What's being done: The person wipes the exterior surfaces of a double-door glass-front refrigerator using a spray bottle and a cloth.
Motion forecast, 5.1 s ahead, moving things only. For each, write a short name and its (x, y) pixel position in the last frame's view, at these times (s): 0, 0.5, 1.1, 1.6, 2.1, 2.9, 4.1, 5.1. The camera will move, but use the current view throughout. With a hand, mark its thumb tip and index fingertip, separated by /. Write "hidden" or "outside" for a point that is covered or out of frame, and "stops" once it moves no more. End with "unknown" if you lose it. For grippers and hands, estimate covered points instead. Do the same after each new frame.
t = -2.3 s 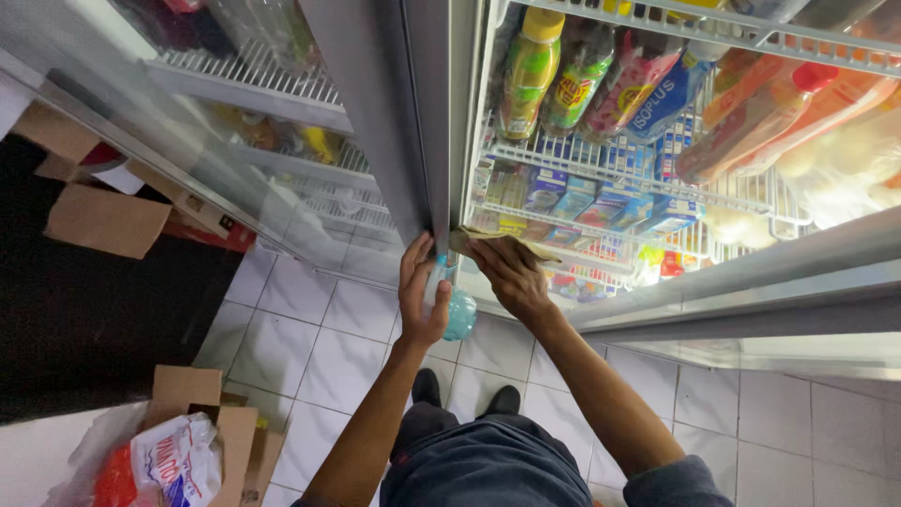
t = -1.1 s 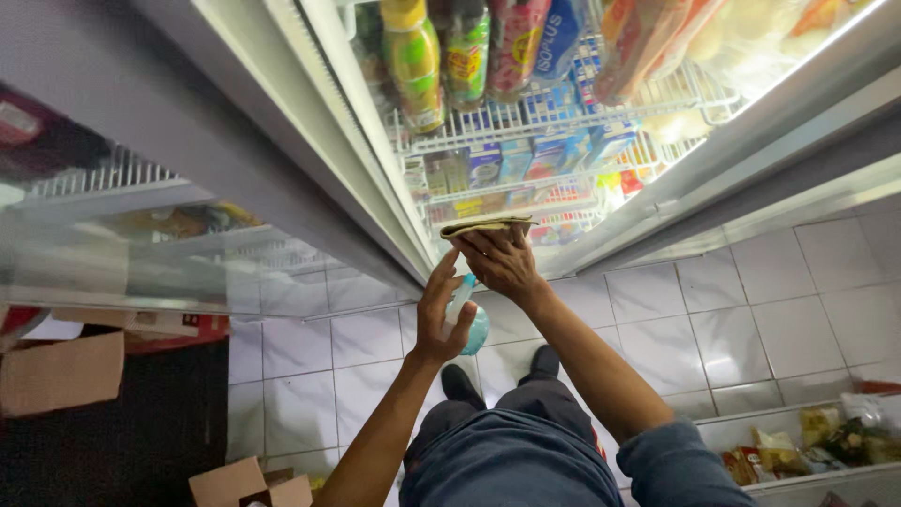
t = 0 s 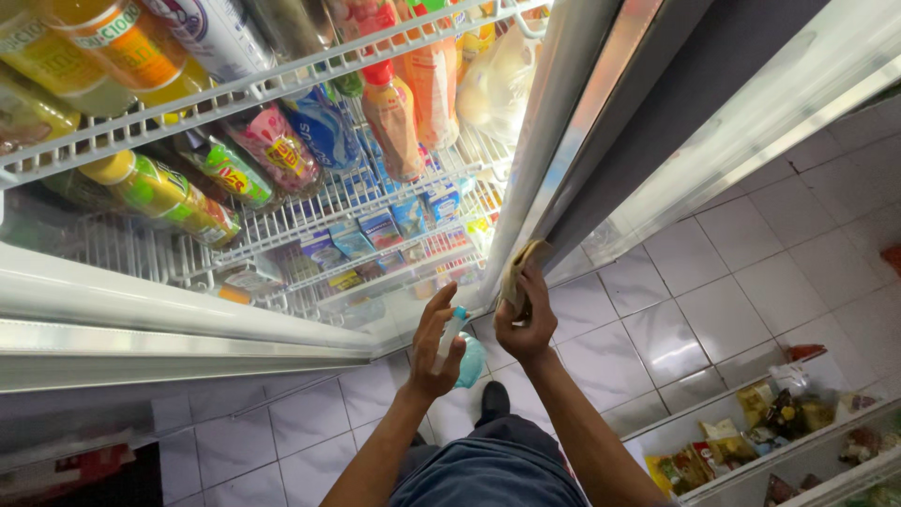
teal spray bottle: (463, 349) (419, 361) (300, 413) (295, 425) (308, 427) (461, 366) (371, 386) (399, 356)
folded tan cloth: (522, 275) (490, 262) (346, 294) (326, 320) (335, 331) (519, 274) (422, 311) (415, 283)
left hand: (462, 333)/(462, 309) (418, 353)/(419, 323) (276, 417)/(288, 375) (287, 413)/(296, 381) (292, 422)/(293, 378) (465, 348)/(459, 326) (356, 394)/(363, 348) (397, 363)/(400, 327)
right hand: (508, 298)/(523, 274) (445, 289)/(470, 263) (312, 333)/(298, 319) (321, 345)/(288, 344) (327, 358)/(305, 353) (506, 290)/(511, 271) (397, 321)/(391, 313) (406, 297)/(396, 291)

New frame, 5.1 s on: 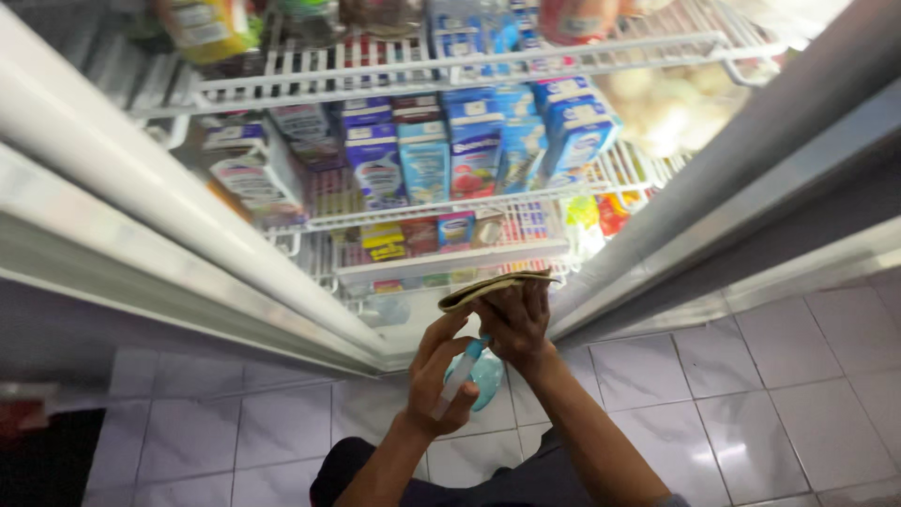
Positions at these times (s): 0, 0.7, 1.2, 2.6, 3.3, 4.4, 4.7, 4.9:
teal spray bottle: (476, 375) (597, 310) (588, 304) (365, 353) (334, 370) (490, 357) (552, 347) (566, 349)
folded tan cloth: (497, 290) (679, 253) (718, 211) (395, 156) (386, 200) (671, 215) (668, 250) (747, 220)
left hand: (478, 383)/(476, 339) (626, 294)/(627, 271) (622, 268)/(615, 256) (339, 350)/(352, 288) (318, 363)/(345, 312) (515, 349)/(513, 313) (580, 335)/(575, 307) (590, 335)/(589, 309)
right hand: (481, 306)/(473, 294) (660, 269)/(688, 244) (662, 228)/(734, 204) (357, 204)/(350, 154) (364, 237)/(350, 202) (634, 239)/(667, 209) (650, 266)/(668, 239) (689, 254)/(721, 223)

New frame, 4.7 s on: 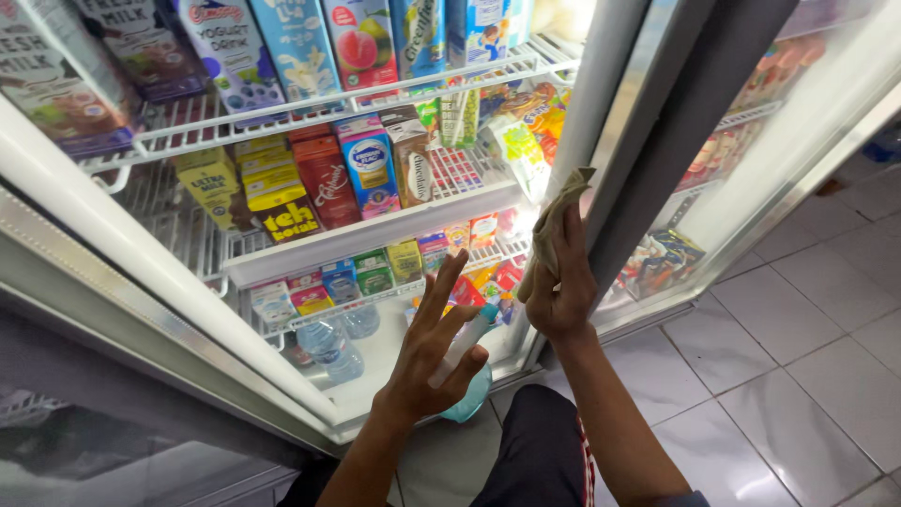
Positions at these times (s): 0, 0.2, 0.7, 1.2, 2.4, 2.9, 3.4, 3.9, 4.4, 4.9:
teal spray bottle: (466, 373) (485, 372) (447, 381) (249, 450) (234, 487) (354, 441) (492, 393) (477, 406) (331, 480) outside
folded tan cloth: (558, 228) (612, 166) (508, 222) (259, 282) (229, 338) (401, 296) (582, 271) (569, 269) (368, 329) (295, 407)
left hand: (492, 347)/(481, 319) (507, 346)/(500, 319) (442, 363)/(442, 326) (222, 459)/(243, 388) (195, 495)/(233, 421) (356, 430)/(361, 380) (506, 377)/(502, 341) (483, 387)/(481, 353) (299, 479)/(309, 418) outside/(288, 452)
right hand: (548, 252)/(552, 216) (576, 222)/(590, 176) (467, 266)/(486, 227) (250, 330)/(224, 299) (245, 370)/(191, 361) (391, 326)/(376, 307) (551, 301)/(564, 269) (526, 294)/(552, 260) (351, 365)/(334, 345) (315, 423)/(272, 421)

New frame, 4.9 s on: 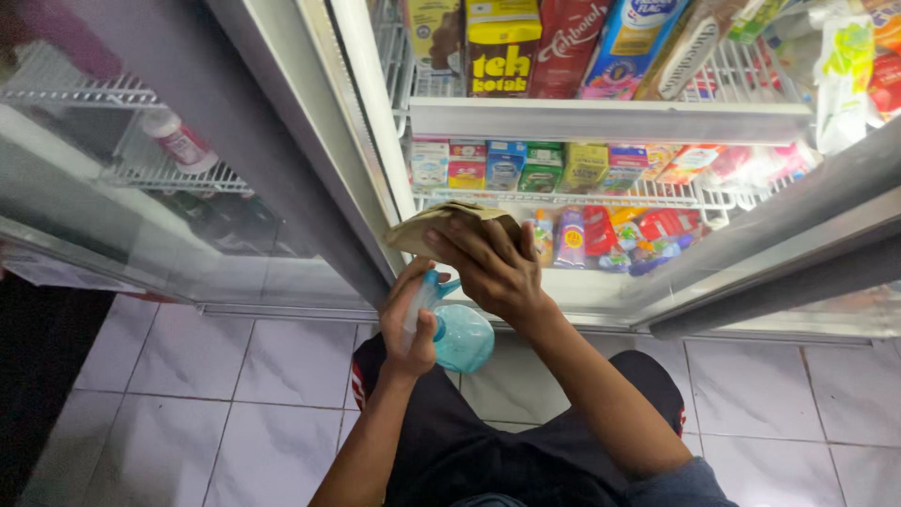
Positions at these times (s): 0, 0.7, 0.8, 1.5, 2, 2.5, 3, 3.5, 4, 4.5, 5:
teal spray bottle: (453, 327) (631, 321) (645, 324) (530, 327) (429, 334) (495, 368) (609, 380) outside hidden hidden hidden
folded tan cloth: (455, 230) (744, 238) (798, 261) (600, 241) (451, 237) (543, 296) (712, 300) outside hidden hidden hidden
left hand: (427, 313)/(435, 267) (646, 297)/(644, 277) (662, 298)/(658, 279) (523, 309)/(527, 278) (402, 330)/(406, 277) (486, 354)/(495, 324) (621, 357)/(624, 332) outside unknown
right hand: (464, 252)/(435, 233) (733, 266)/(743, 240) (767, 288)/(785, 257) (566, 261)/(575, 236) (432, 260)/(410, 240) (533, 304)/(516, 293) (691, 321)/(702, 293) outside unknown

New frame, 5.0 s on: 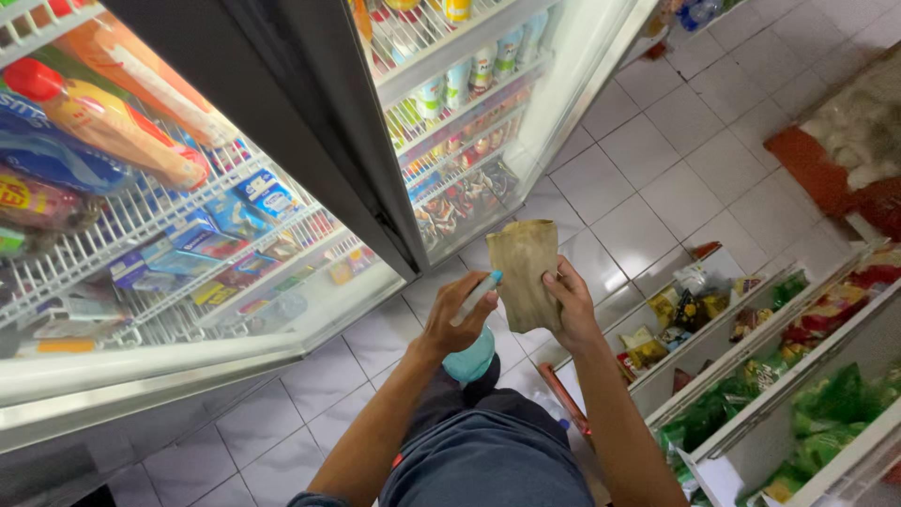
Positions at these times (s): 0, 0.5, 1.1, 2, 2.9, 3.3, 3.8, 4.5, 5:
teal spray bottle: (469, 338) (444, 255) (400, 186) (365, 44) (527, 34) (367, 102) (354, 139) (526, 88) (668, 17)
folded tan cloth: (527, 273) (499, 196) (385, 81) outside outside outside outside outside outside
left hand: (496, 292)/(496, 280) (468, 221)/(465, 198) (387, 185)/(367, 155) outside outside (340, 44)/outside (331, 68)/(317, 31) (552, 35)/outside outside
right hand: (547, 275)/(539, 263) (517, 196)/(509, 182) (393, 122)/(376, 98) outside outside outside outside outside outside

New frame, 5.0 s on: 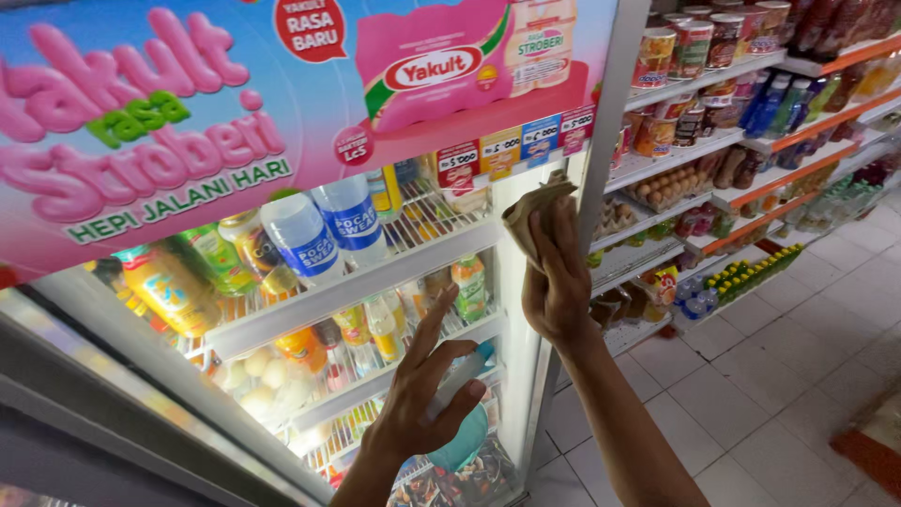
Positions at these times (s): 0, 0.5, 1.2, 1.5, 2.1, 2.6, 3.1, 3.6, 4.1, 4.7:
teal spray bottle: (460, 417) (506, 401) (274, 498) outside outside outside outside (360, 484) (466, 454) (561, 433)
folded tan cloth: (541, 215) (585, 196) (299, 281) (144, 353) (138, 347) (224, 363) (205, 356) (432, 284) (489, 267) (627, 264)
left hand: (482, 381)/(474, 350) (525, 369)/(513, 340) (246, 482)/(260, 436) outside/(136, 495) outside/(148, 501) outside/(160, 497) outside/(226, 493) (373, 451)/(371, 418) (477, 422)/(471, 391) (573, 404)/(558, 377)
right hand: (540, 250)/(539, 216) (545, 232)/(563, 187) (281, 342)/(264, 298) (142, 406)/(89, 382) (94, 416)/(69, 361) (208, 402)/(180, 364) (199, 394)/(153, 372) (418, 315)/(410, 274) (477, 309)/(466, 277) (610, 286)/(618, 254)

